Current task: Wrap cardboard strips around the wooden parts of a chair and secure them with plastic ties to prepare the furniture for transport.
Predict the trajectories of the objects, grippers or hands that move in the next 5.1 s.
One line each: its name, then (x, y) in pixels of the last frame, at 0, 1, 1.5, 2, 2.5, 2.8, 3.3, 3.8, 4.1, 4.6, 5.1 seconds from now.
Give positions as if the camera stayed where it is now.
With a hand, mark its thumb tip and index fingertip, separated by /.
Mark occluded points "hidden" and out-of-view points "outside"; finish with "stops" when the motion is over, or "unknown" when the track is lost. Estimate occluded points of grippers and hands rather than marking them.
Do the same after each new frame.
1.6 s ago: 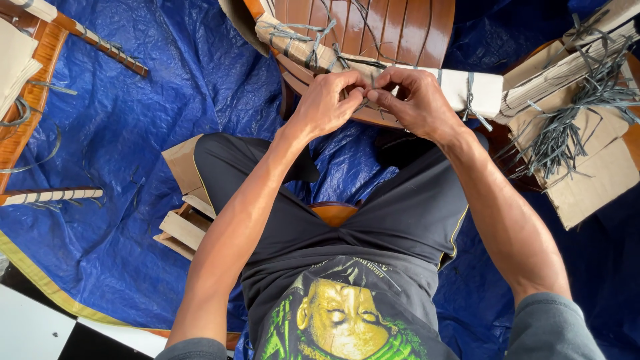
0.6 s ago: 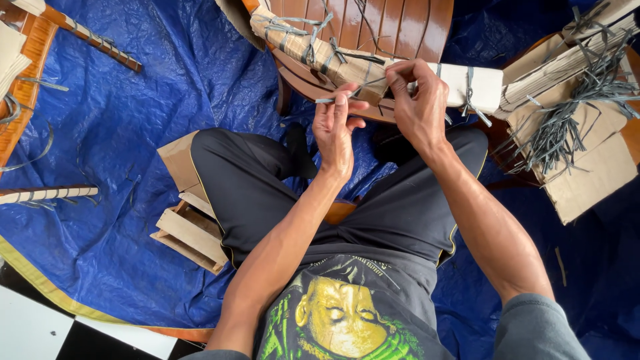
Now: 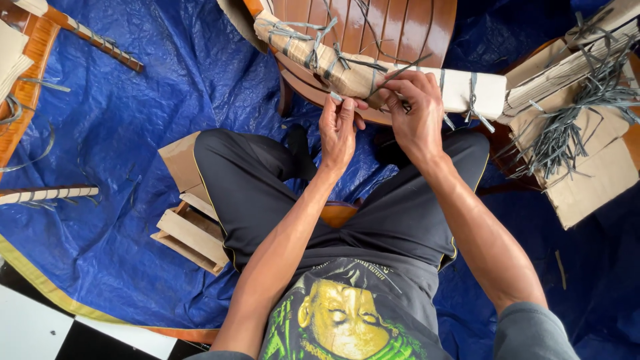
grey plastic tie: (372, 92) (371, 93) (371, 88) (373, 83) (374, 86) (375, 94) (372, 91) (374, 93) (371, 92) (358, 92) (358, 92)
left hand: (349, 99)/(356, 105) (350, 105)/(348, 115) (363, 89)/(360, 86) (372, 87)/(362, 76) (363, 87)/(366, 70) (372, 95)/(370, 72) (368, 94)/(355, 74) (368, 91)/(361, 74) (357, 89)/(354, 75) (340, 31)/(337, 24) outside
right hand: (384, 88)/(386, 83) (384, 88)/(381, 84) (372, 85)/(376, 83) (375, 83)/(378, 88) (375, 89)/(379, 94) (375, 95)/(380, 94) (373, 97)/(376, 87) (377, 99)/(383, 89) (384, 104)/(388, 96) (423, 52)/(426, 47) (372, 28)/(372, 29)

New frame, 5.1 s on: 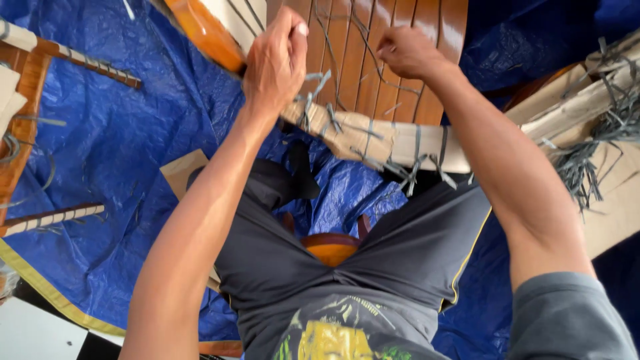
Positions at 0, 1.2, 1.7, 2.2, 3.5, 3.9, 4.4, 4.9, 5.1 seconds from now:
long grey plastic tie strand: (367, 45) (364, 30) (363, 37) (363, 37) outside outside (406, 9) (470, 59) (485, 68)
left hand: (303, 25)/(300, 28) (298, 17)/(294, 23) (306, 29)/(302, 35) (298, 37)/(294, 43) (287, 35)/(285, 45) (293, 37)/(290, 43) (298, 31)/(294, 37) (325, 19)/(321, 21) (301, 71)/(292, 56)
right hand: (381, 48)/(380, 47) outside/(356, 4) (416, 45)/(419, 47) unknown

